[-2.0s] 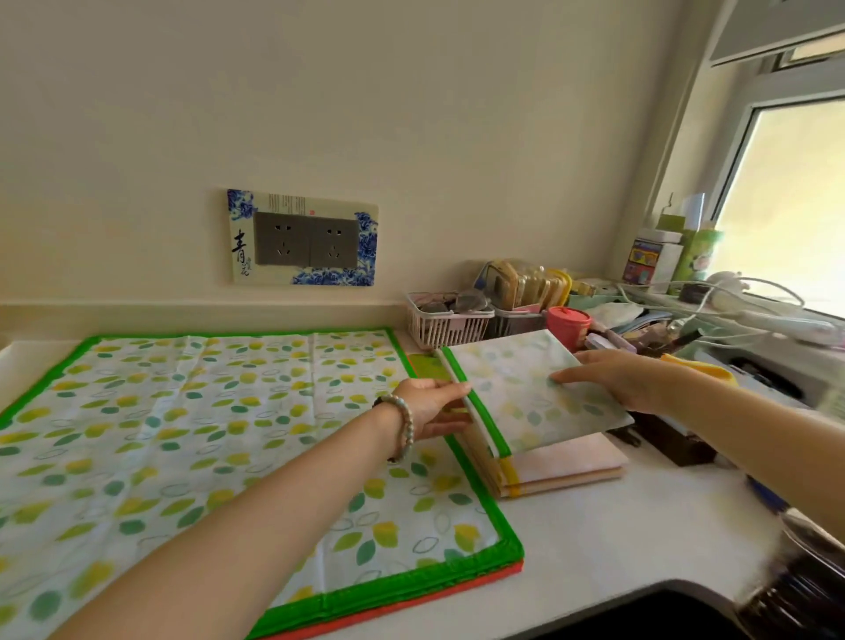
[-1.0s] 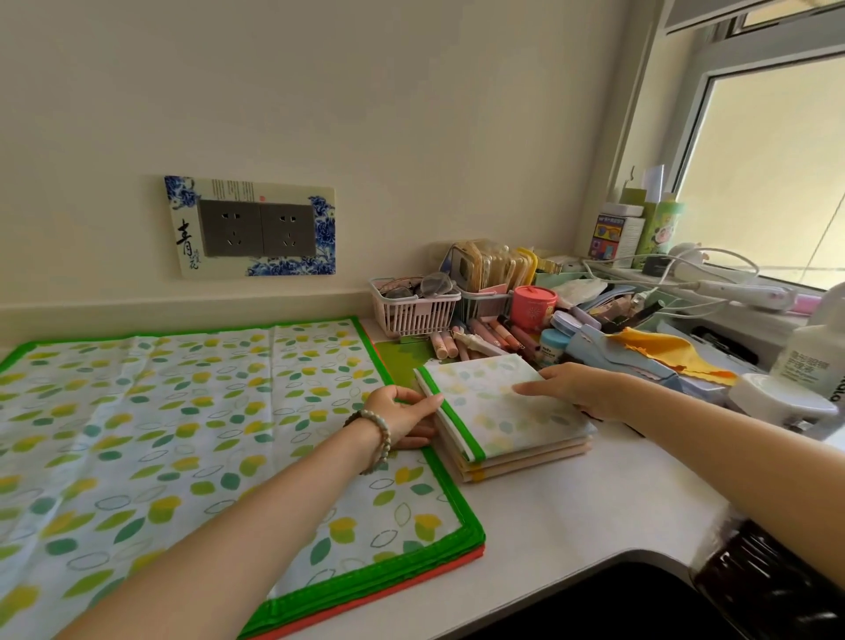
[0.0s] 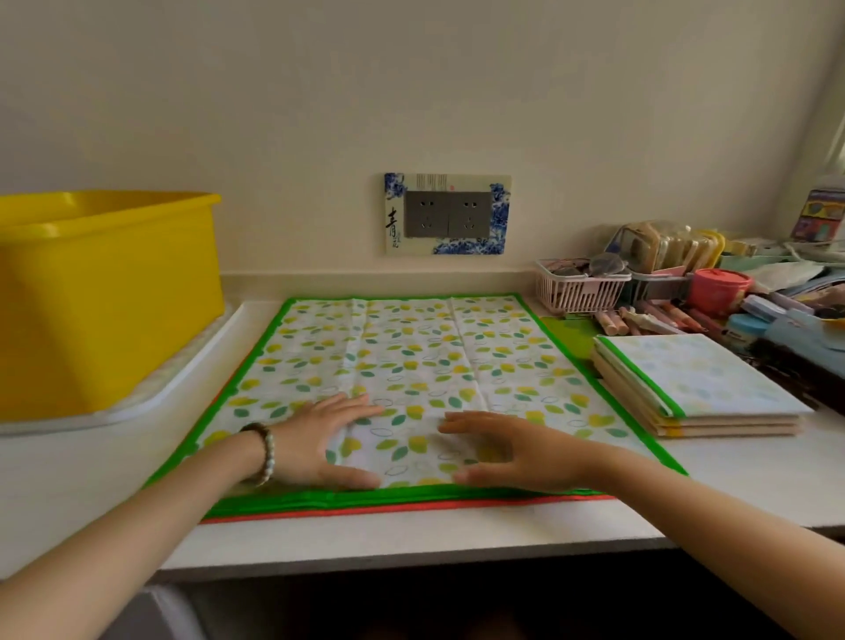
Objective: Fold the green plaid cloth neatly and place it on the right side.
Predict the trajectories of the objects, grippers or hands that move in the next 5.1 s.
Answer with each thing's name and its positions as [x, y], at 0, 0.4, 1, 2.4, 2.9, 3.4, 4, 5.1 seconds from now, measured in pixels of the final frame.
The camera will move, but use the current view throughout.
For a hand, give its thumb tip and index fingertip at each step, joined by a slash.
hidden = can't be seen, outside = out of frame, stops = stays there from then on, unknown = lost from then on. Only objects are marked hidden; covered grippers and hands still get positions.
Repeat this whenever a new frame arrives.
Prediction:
green and yellow leaf-pattern cloth: [409, 369] [409, 369] [411, 367] [416, 353] [417, 352] [411, 349] [413, 349] [410, 343]
left hand: [379, 482]/[393, 407] [360, 503]/[381, 428] [366, 352]/[355, 360] [395, 371]/[379, 346] [394, 368]/[380, 347] [393, 371]/[378, 347] [328, 383]/[322, 358] [357, 363]/[361, 366]
right hand: [452, 474]/[432, 423] [459, 492]/[431, 453] [455, 355]/[454, 359] [453, 355]/[457, 336] [480, 348]/[481, 334] [405, 367]/[407, 344] [406, 367]/[407, 344] [467, 375]/[461, 372]

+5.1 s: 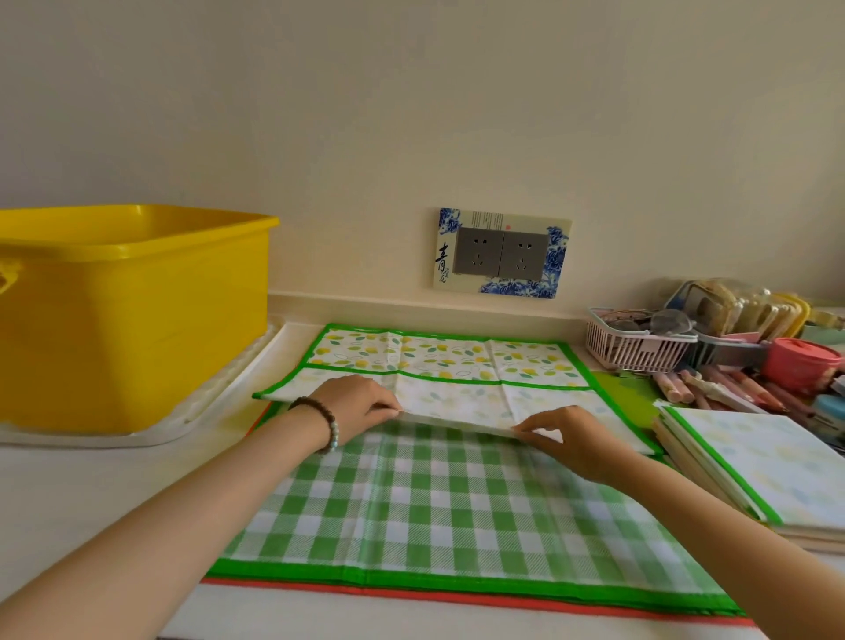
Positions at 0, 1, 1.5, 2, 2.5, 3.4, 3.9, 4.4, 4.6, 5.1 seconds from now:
green and yellow leaf-pattern cloth: [452, 385] [453, 415] [450, 408] [447, 409] [445, 410] [448, 409] [453, 410] [444, 411] [444, 422] [444, 413]
left hand: [400, 409]/[403, 411] [458, 418]/[445, 387] [445, 417]/[428, 386] [438, 418]/[423, 386] [445, 423]/[424, 387] [384, 410]/[373, 384] [428, 371]/[407, 357] [464, 377]/[439, 363] [457, 369]/[447, 366] [400, 360]/[399, 376]
right hand: [518, 435]/[510, 430] [502, 380]/[500, 382] [478, 372]/[475, 369] [456, 407]/[457, 386] [560, 413]/[567, 394] [443, 429]/[447, 396] [440, 426]/[448, 395] [465, 407]/[468, 395] [473, 397]/[477, 383] [488, 401]/[509, 384]

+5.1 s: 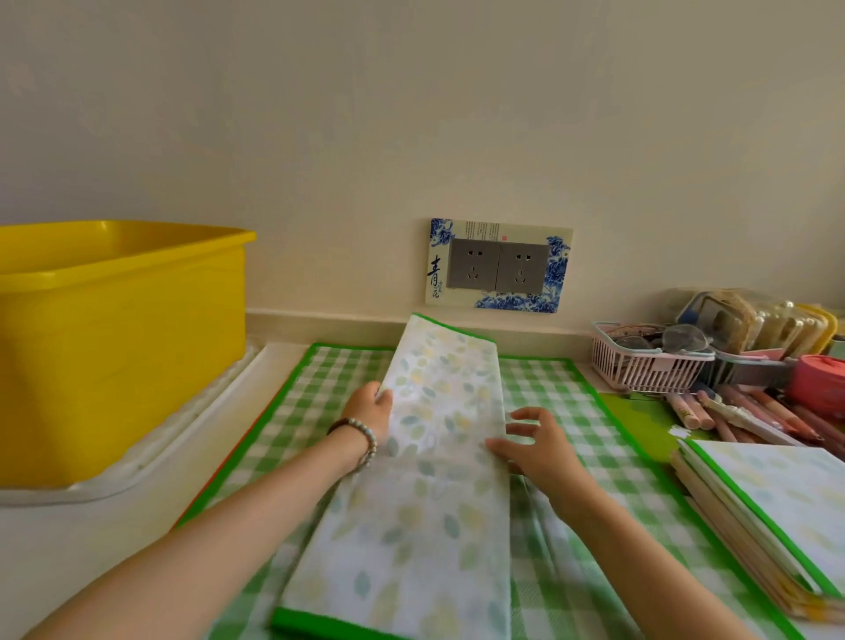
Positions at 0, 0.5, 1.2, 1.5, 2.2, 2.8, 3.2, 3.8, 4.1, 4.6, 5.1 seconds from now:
green and yellow leaf-pattern cloth: [436, 449] [449, 456] [443, 467] [441, 458] [445, 425] [440, 423] [441, 424] [439, 420] [440, 435] [455, 491] [455, 494]
left hand: [387, 388]/[385, 406] [414, 461]/[391, 400] outside/[401, 486] [366, 474]/[391, 472] [394, 459]/[377, 418] [412, 500]/[426, 460] [411, 509]/[423, 463] [408, 498]/[409, 452] [412, 509]/[420, 457] [365, 499]/[447, 468] [369, 507]/[441, 483]
right hand: [484, 436]/[508, 414] [508, 435]/[519, 421] [532, 536]/[485, 499] [529, 519]/[488, 486] [496, 434]/[514, 426] [433, 517]/[419, 470] [515, 526]/[486, 477] [502, 472]/[475, 449] [513, 489]/[487, 473] [551, 578]/[504, 510] [533, 536]/[482, 500]

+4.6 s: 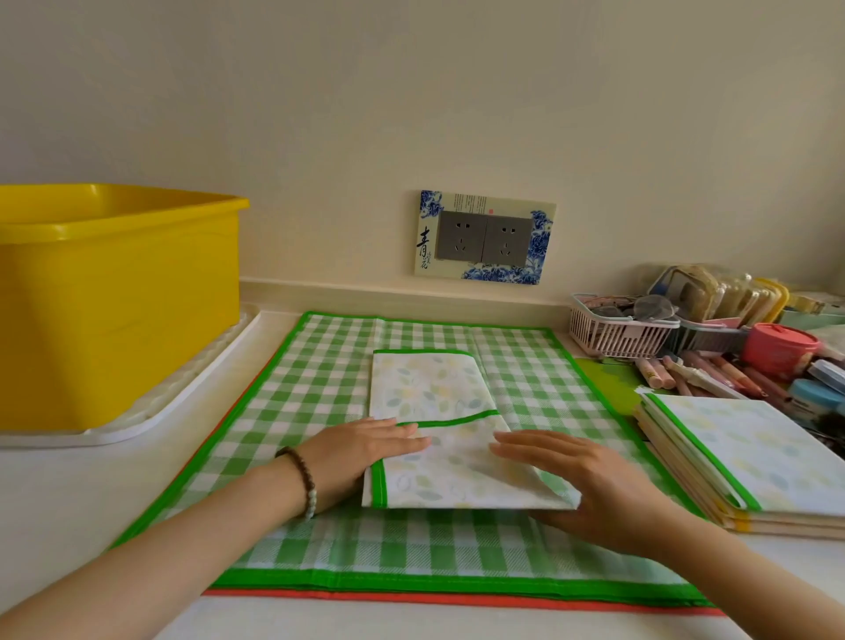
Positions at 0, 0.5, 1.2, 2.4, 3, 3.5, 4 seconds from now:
green and yellow leaf-pattern cloth: [442, 433] [442, 436] [437, 367] [425, 384] [426, 386] [434, 387] [437, 382]
left hand: [361, 443]/[435, 415] [365, 450]/[429, 429] [395, 402]/[378, 388] [403, 389]/[397, 367] [411, 369]/[407, 350] [411, 369]/[406, 349] [404, 361]/[377, 357]
right hand: [524, 502]/[486, 444] [511, 471]/[466, 442] [481, 400]/[495, 389] [451, 384]/[458, 364] [449, 373]/[452, 354] [441, 365]/[453, 349] [477, 371]/[492, 355]

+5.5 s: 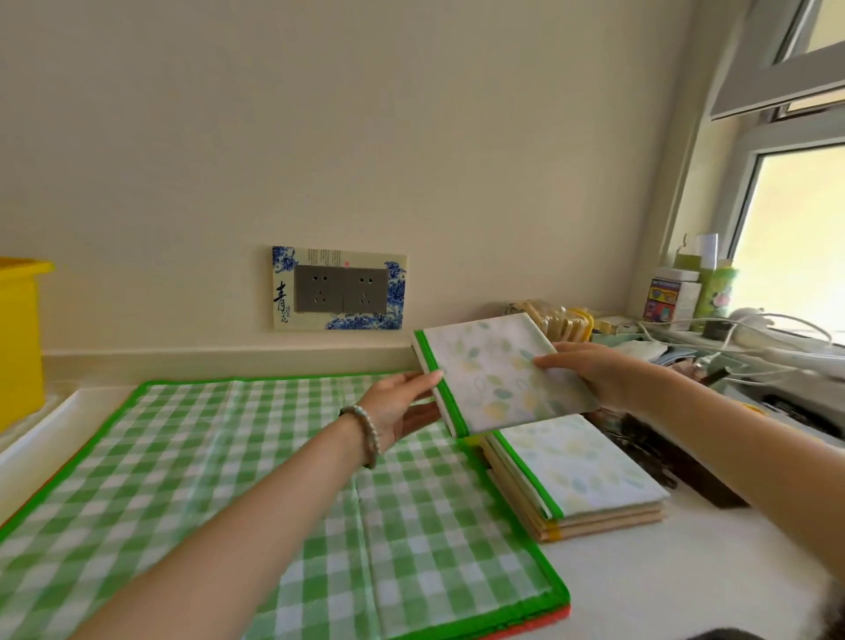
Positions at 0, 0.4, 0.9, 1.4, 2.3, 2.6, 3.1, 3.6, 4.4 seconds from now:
green and yellow leaf-pattern cloth: [499, 373] [567, 436] [560, 451] [567, 455] [571, 444] stops
green plaid cloth: [277, 475] [277, 475] [277, 475] [277, 475] [277, 475] [277, 475] [278, 487] [306, 441] [296, 436]
left hand: [443, 377]/[446, 379] [523, 438]/[519, 438] [521, 452]/[514, 452] [516, 444]/[494, 446] outside/[238, 535] outside/[230, 562] [193, 625]/[192, 634] [242, 418]/[250, 371] [260, 484]/[256, 450]
right hand: [533, 364]/[528, 361] [603, 422]/[601, 411] [592, 438]/[598, 430] [588, 440]/[600, 431] [295, 593]/[300, 529] outside/[267, 595] [309, 599]/[306, 597] [322, 400]/[328, 392] [269, 470]/[279, 440]

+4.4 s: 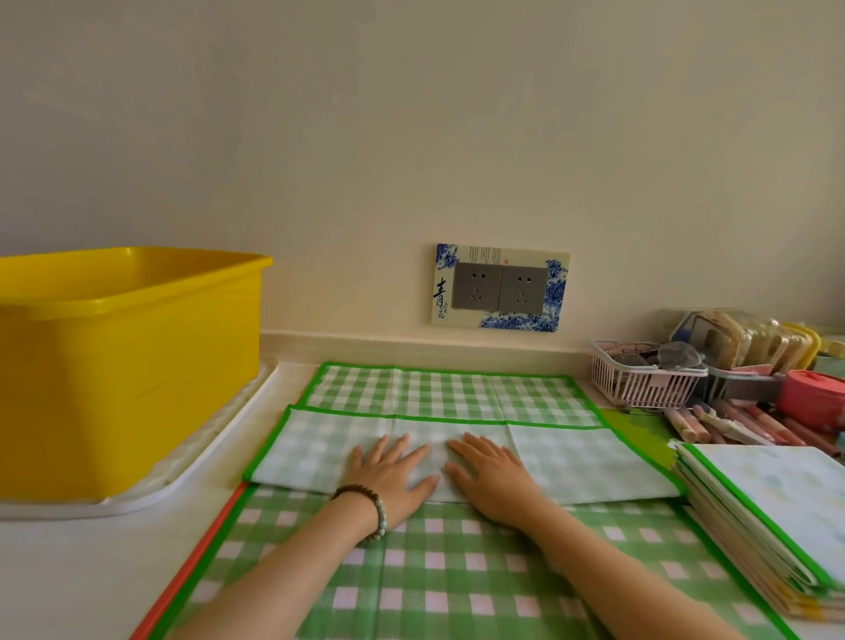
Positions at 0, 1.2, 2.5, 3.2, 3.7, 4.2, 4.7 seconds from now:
green plaid cloth: [452, 429] [451, 430] [450, 427] [471, 437] [467, 453] [460, 452] [454, 451]
left hand: [438, 473]/[428, 439] [444, 488]/[423, 442] [397, 463]/[394, 474] [412, 397]/[422, 371] [442, 456]/[432, 420] [435, 466]/[424, 432] [446, 478]/[425, 433]
right hand: [444, 461]/[447, 433] [461, 488]/[461, 450] [505, 474]/[498, 477] [509, 405]/[509, 409] [492, 398]/[487, 392] [441, 448]/[446, 425] [557, 453]/[570, 430]

